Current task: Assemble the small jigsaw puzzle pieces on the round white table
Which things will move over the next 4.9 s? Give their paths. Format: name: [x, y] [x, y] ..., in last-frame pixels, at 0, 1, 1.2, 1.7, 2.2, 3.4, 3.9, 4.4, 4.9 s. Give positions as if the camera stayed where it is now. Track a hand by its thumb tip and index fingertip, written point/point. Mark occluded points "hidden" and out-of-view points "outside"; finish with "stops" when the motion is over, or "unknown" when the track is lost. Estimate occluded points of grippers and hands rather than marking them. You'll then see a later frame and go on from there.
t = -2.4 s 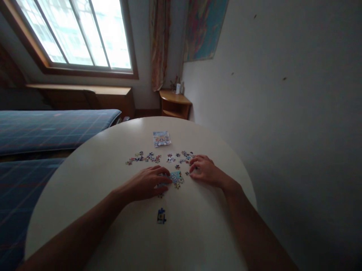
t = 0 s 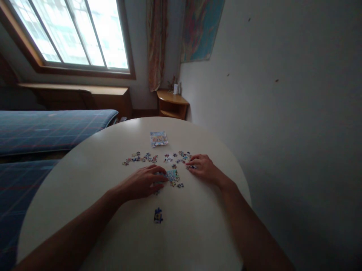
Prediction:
yellowish multicolored jigsaw piece: [189, 166] [187, 174] [185, 175] [184, 178] [180, 180] [179, 181] stops
left hand: [162, 185]/[169, 182] [176, 210]/[186, 188] [176, 210]/[185, 190] [174, 210]/[184, 190] [174, 208]/[185, 190] [172, 207]/[182, 191] [166, 198]/[176, 188] [164, 195]/[177, 184] [165, 194]/[177, 184]
right hand: [189, 169]/[186, 166] [188, 175]/[187, 174] [188, 176]/[186, 173] [188, 179]/[187, 177] [183, 180]/[182, 181] [181, 179]/[178, 181] [181, 180]/[178, 182] [178, 183]/[179, 182] [179, 183]/[178, 182]

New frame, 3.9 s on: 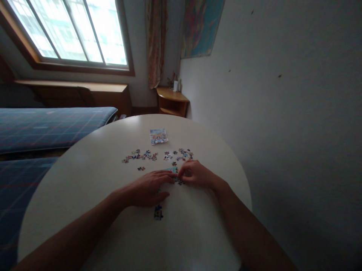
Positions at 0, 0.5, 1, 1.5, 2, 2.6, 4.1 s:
right hand: [181, 177]/[178, 179] [178, 181]/[179, 179] [179, 180]/[178, 180] [182, 179]/[182, 178] [181, 180]/[181, 179] [180, 181]/[180, 179] [188, 180]/[187, 179]

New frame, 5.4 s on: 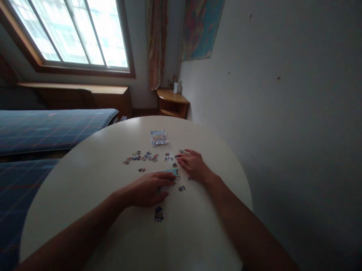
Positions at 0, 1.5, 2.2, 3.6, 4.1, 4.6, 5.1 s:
blue and white jigsaw piece: [176, 156] [180, 164] [178, 179] [179, 184] stops
left hand: [165, 195]/[177, 185] [165, 195]/[177, 185] [165, 195]/[178, 185] [166, 196]/[180, 185] [174, 212]/[186, 194] stops
right hand: [179, 161]/[176, 160] [181, 167]/[179, 163] [180, 180]/[177, 178] [182, 185]/[179, 183] [183, 186]/[180, 183] [183, 182]/[180, 181] [184, 185]/[180, 184]

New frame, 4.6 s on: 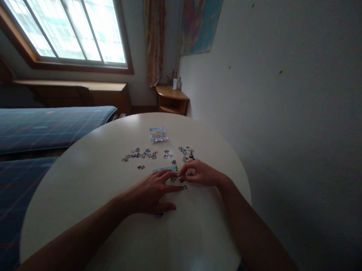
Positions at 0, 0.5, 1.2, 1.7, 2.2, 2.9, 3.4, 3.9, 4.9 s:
left hand: [174, 209]/[185, 190] [174, 209]/[185, 190] [172, 209]/[182, 190] [170, 207]/[180, 189] [169, 206]/[180, 191] [172, 207]/[182, 191] [171, 203]/[182, 188] [171, 203]/[181, 189] [173, 194]/[180, 189]
right hand: [182, 178]/[180, 178] [184, 181]/[180, 181] [190, 172]/[188, 173] [191, 178]/[188, 174] [189, 178]/[188, 175] [180, 186]/[178, 181] [185, 188]/[184, 186] [185, 187]/[184, 187] [190, 175]/[186, 172]

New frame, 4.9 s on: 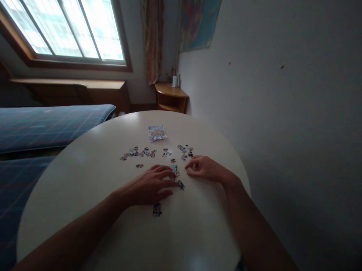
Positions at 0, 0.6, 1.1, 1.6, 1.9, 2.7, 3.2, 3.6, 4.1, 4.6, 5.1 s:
yellowish multicolored jigsaw piece: [188, 173] [188, 174] [184, 177] [180, 180] [183, 178] stops
black-tipped jigsaw piece: [191, 155] [191, 155] [191, 155] [191, 155] [191, 155] [191, 155] [191, 154] [192, 151] [193, 147] stops
left hand: [171, 192]/[179, 188] [176, 200]/[184, 192] [174, 206]/[182, 196] [173, 208]/[182, 198] [174, 208]/[182, 199] [150, 164]/[152, 164] [137, 166]/[139, 168] [137, 163]/[137, 166] stops
right hand: [189, 173]/[185, 171] [190, 176]/[188, 174] [187, 177]/[184, 177] [184, 180]/[179, 180] [187, 177]/[182, 178] [198, 156]/[196, 155] [195, 155]/[192, 153] [188, 158]/[186, 157] [190, 153]/[190, 148] [176, 158]/[176, 151] [176, 160]/[177, 151]

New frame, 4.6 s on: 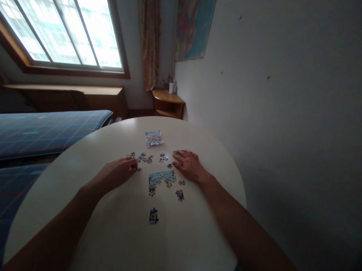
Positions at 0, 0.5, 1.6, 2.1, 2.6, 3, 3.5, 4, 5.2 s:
light blue jigsaw piece: [175, 152] [176, 153] [175, 152] [164, 169] [164, 170] [165, 171] [165, 171] [165, 172] [171, 184]
left hand: [135, 169]/[135, 172] [135, 169]/[135, 172] [137, 166]/[140, 169] [162, 168]/[163, 170] [162, 172]/[163, 170] [163, 172]/[163, 171] [163, 172]/[164, 172] [163, 172]/[164, 173] [162, 187]/[169, 187]
right hand: [173, 163]/[172, 156] [173, 165]/[173, 156] [175, 163]/[174, 153] [168, 169]/[168, 171] [166, 174]/[165, 168] [165, 177]/[162, 170] [165, 177]/[168, 172] [167, 178]/[167, 171] [174, 189]/[173, 183]

